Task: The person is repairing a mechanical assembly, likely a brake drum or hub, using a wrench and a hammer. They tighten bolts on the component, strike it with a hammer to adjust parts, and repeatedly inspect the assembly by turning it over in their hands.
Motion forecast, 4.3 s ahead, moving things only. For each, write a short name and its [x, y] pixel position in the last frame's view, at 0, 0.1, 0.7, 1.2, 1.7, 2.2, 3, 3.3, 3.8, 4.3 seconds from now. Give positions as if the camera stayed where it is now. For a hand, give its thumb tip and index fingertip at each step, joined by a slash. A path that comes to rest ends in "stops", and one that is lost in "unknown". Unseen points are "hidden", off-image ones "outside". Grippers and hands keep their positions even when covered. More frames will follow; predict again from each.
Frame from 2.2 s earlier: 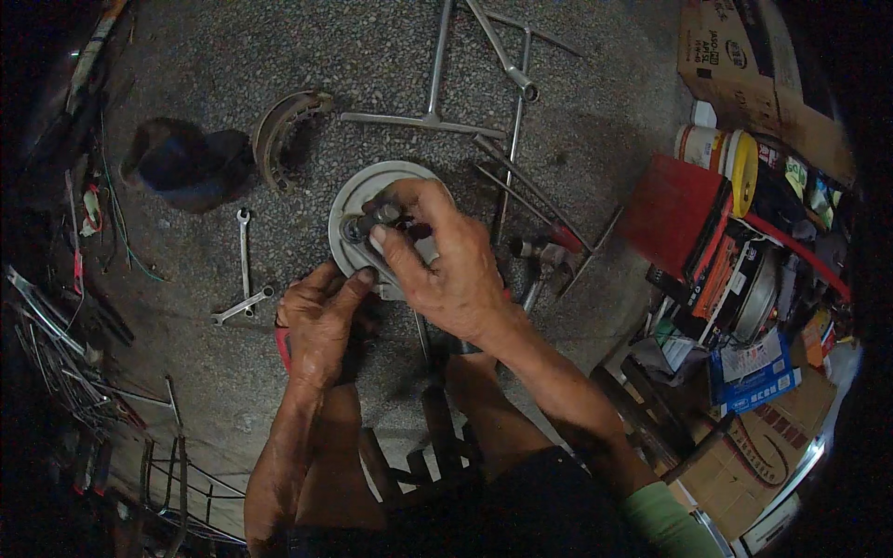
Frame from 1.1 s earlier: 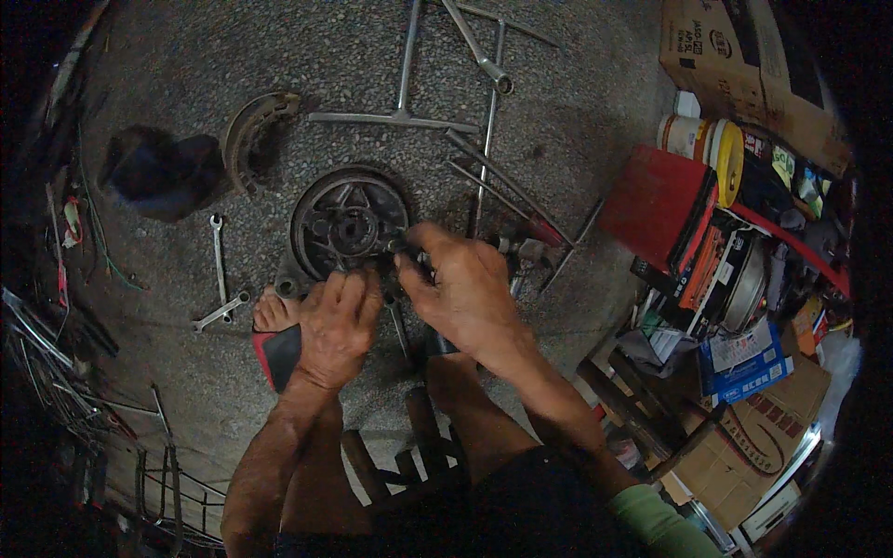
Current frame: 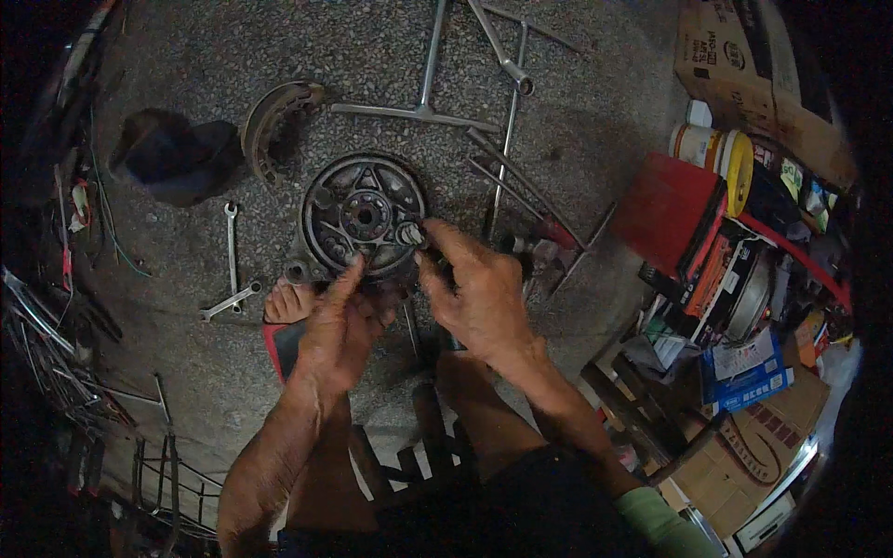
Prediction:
round metal brake backing plate: [364, 216] [364, 215] [359, 215] [349, 216] [353, 215] [360, 210] [354, 209] [351, 209] [340, 210] [398, 210]
left hand: [358, 266]/[376, 263] [352, 262]/[371, 258] [341, 263]/[361, 265] [333, 256]/[337, 263] [331, 253]/[340, 260] [334, 255]/[355, 258] [325, 256]/[351, 257] [319, 257]/[343, 258] [340, 295]/[285, 254] [364, 257]/[337, 197]
right hand: [421, 265]/[428, 230] [422, 261]/[430, 222] [406, 252]/[397, 217] [408, 224]/[400, 199] [405, 217]/[410, 204] [418, 222]/[424, 214] [410, 241]/[408, 226] [407, 243]/[404, 226] [381, 253]/[386, 236] [384, 263]/[405, 235]

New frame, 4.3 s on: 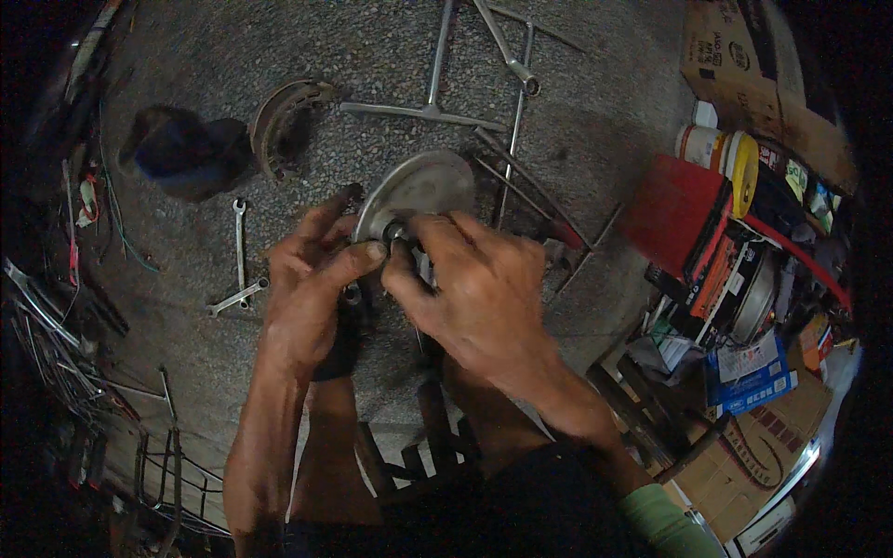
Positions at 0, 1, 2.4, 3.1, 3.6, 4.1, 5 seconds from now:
round metal brake backing plate: [412, 206] [445, 232] [409, 211] [404, 225] stops
red-handled screwdriver: [537, 208] [537, 208] [537, 208] [537, 208] [542, 195] [583, 229] [585, 174]
left hand: [377, 252]/[351, 193] [419, 270]/[391, 215] [346, 226]/[342, 217] [348, 242]/[336, 224] [352, 249]/[335, 221] [362, 257]/[364, 225] [352, 285]/[344, 268]
right hand: [397, 258]/[418, 231] [438, 283]/[456, 260] [394, 231]/[401, 195] [558, 170]/[567, 151] [539, 171]/[548, 160] [520, 200]/[529, 180] [495, 193]/[491, 165]

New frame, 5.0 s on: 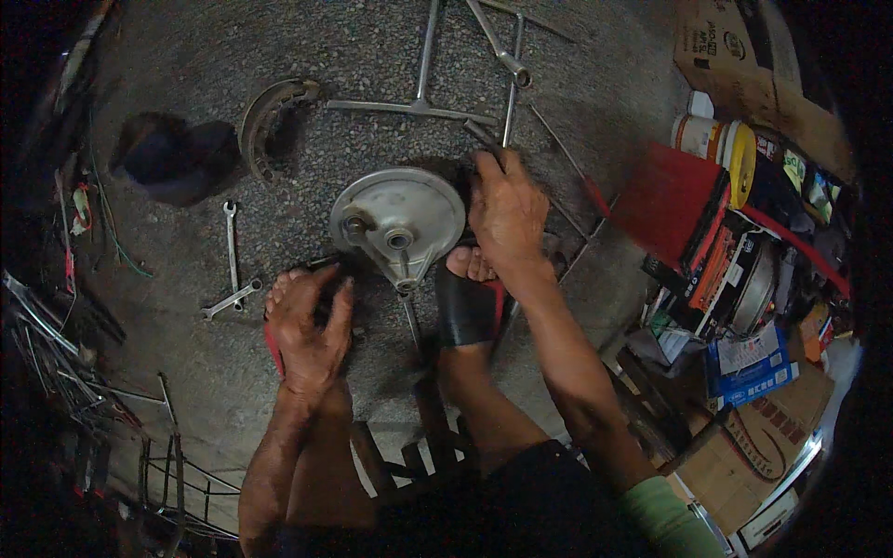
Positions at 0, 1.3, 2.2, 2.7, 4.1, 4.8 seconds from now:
small dark return spring: hidden hidden [371, 249] [360, 229] stops
left hand: [341, 285]/[332, 268] [330, 267]/[323, 256] [362, 275]/[366, 270] [348, 253]/[349, 250] [340, 249]/[343, 240] [345, 242]/[338, 232]
right hand: [483, 186]/[479, 158] [487, 196]/[489, 191] [387, 255]/[390, 252] [374, 239]/[380, 227] [368, 238]/[382, 235] [368, 229]/[380, 218]

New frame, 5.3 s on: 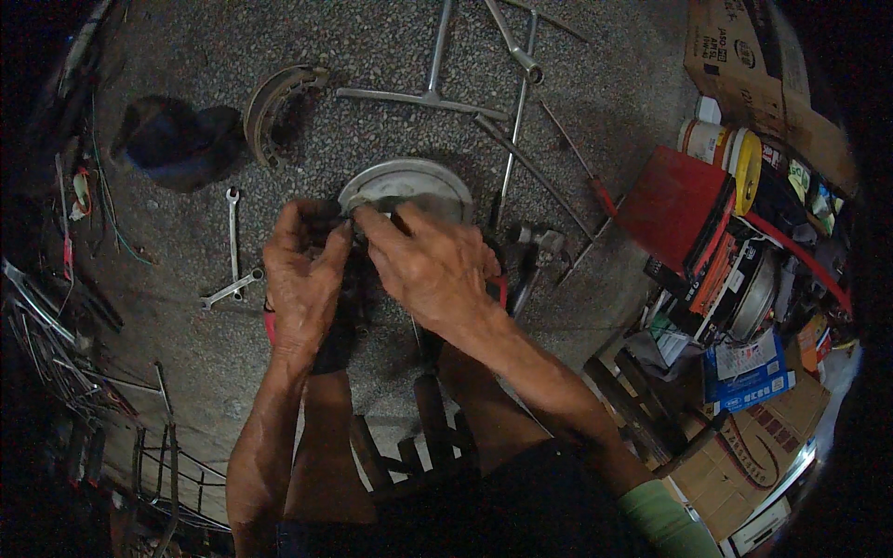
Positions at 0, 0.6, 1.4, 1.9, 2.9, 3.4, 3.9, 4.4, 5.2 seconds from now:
flat metal brake lever arm: hidden hidden [357, 312] [353, 293] [365, 291] [306, 243] [274, 216] [279, 225] [361, 257]
left hand: [346, 227]/[336, 215] [351, 288]/[352, 271] [300, 283]/[299, 273] [336, 313]/[335, 285] [332, 303]/[348, 275] [277, 290]/[301, 244] [265, 256]/[242, 228] [269, 262]/[235, 236] [349, 321]/[335, 290]
right hand: [381, 242]/[364, 209] [412, 267]/[411, 243] [345, 326]/[371, 307] [358, 334]/[377, 310] [394, 259]/[399, 237] [408, 248]/[401, 228] [424, 247]/[420, 241] [422, 247]/[422, 239] [393, 258]/[399, 242]

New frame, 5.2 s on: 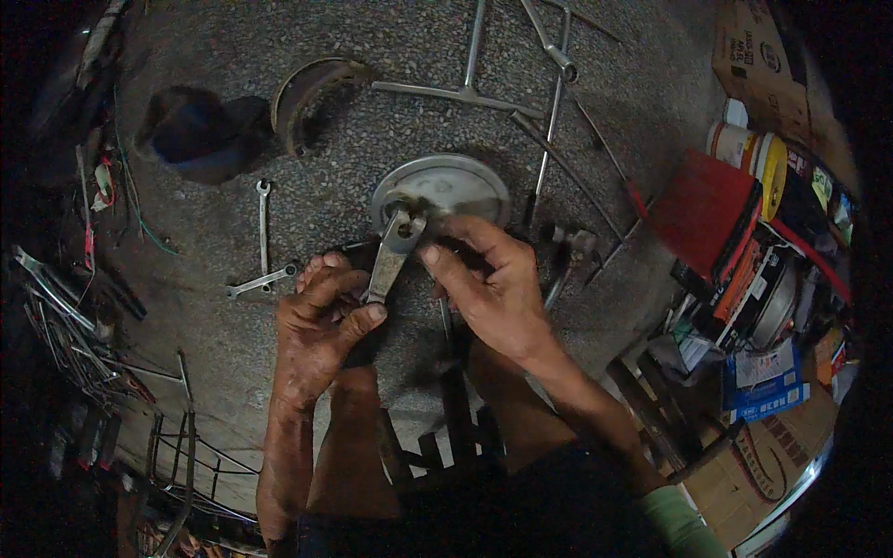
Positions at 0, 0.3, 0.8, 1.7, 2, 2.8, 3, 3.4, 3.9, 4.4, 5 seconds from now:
flat metal brake lever arm: [393, 252] [394, 251] [389, 249] [392, 234] [392, 233] [372, 246] [372, 246] [378, 244] [376, 240] [373, 235] [377, 230]
left hand: [380, 316]/[366, 285] [380, 313]/[368, 284] [380, 287]/[371, 271] [384, 232]/[380, 212] [385, 230]/[378, 212] [339, 210]/[354, 231] [351, 225]/[359, 229] [378, 256]/[370, 238] [389, 245]/[380, 239] [379, 246]/[377, 236] [381, 240]/[378, 232]
right hand: [426, 254]/[432, 239] [423, 243]/[430, 234] [411, 233]/[423, 219] [403, 234]/[410, 210] [402, 235]/[412, 214] [566, 215]/[561, 215] [573, 256]/[575, 256] [553, 273]/[572, 282] [398, 226]/[408, 204] [406, 233]/[403, 213] [406, 229]/[409, 206]

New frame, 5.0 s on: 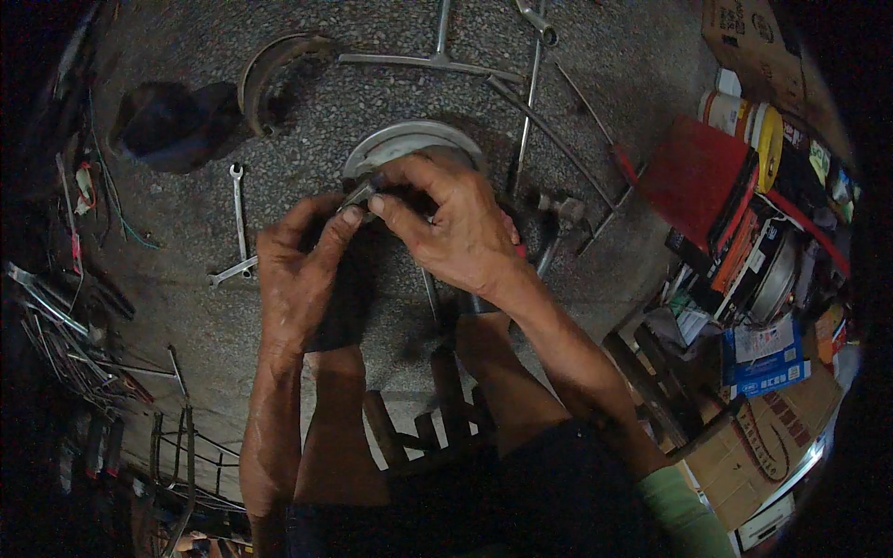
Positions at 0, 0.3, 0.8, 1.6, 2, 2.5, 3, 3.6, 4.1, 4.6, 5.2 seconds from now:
flat metal brake lever arm: [352, 205] [350, 205] [353, 204] [351, 213] [350, 208] [350, 213] [354, 213] [352, 214] [361, 202] [365, 196] [353, 225]
steel claw hammer: [562, 223] [562, 223] [562, 223] [564, 226] [576, 227] [437, 235] [452, 269] [393, 264] [593, 238] [576, 238] [394, 255]
left hand: [355, 215]/[354, 207] [353, 217]/[355, 202] [354, 212]/[357, 196] [321, 211]/[316, 197] [348, 218]/[339, 198] [350, 223]/[341, 216] [351, 226]/[345, 217] [350, 223]/[343, 213] [349, 200]/[330, 179] [372, 186]/[356, 150] [339, 197]/[347, 165]
right hand: [381, 202]/[384, 177] [380, 202]/[386, 180] [380, 198]/[388, 181] [540, 265]/[555, 252] [559, 266]/[562, 251] [472, 286]/[479, 237] [466, 307]/[480, 241] [439, 298]/[443, 257] [555, 271]/[574, 262] [546, 274]/[565, 262] [422, 290]/[439, 240]

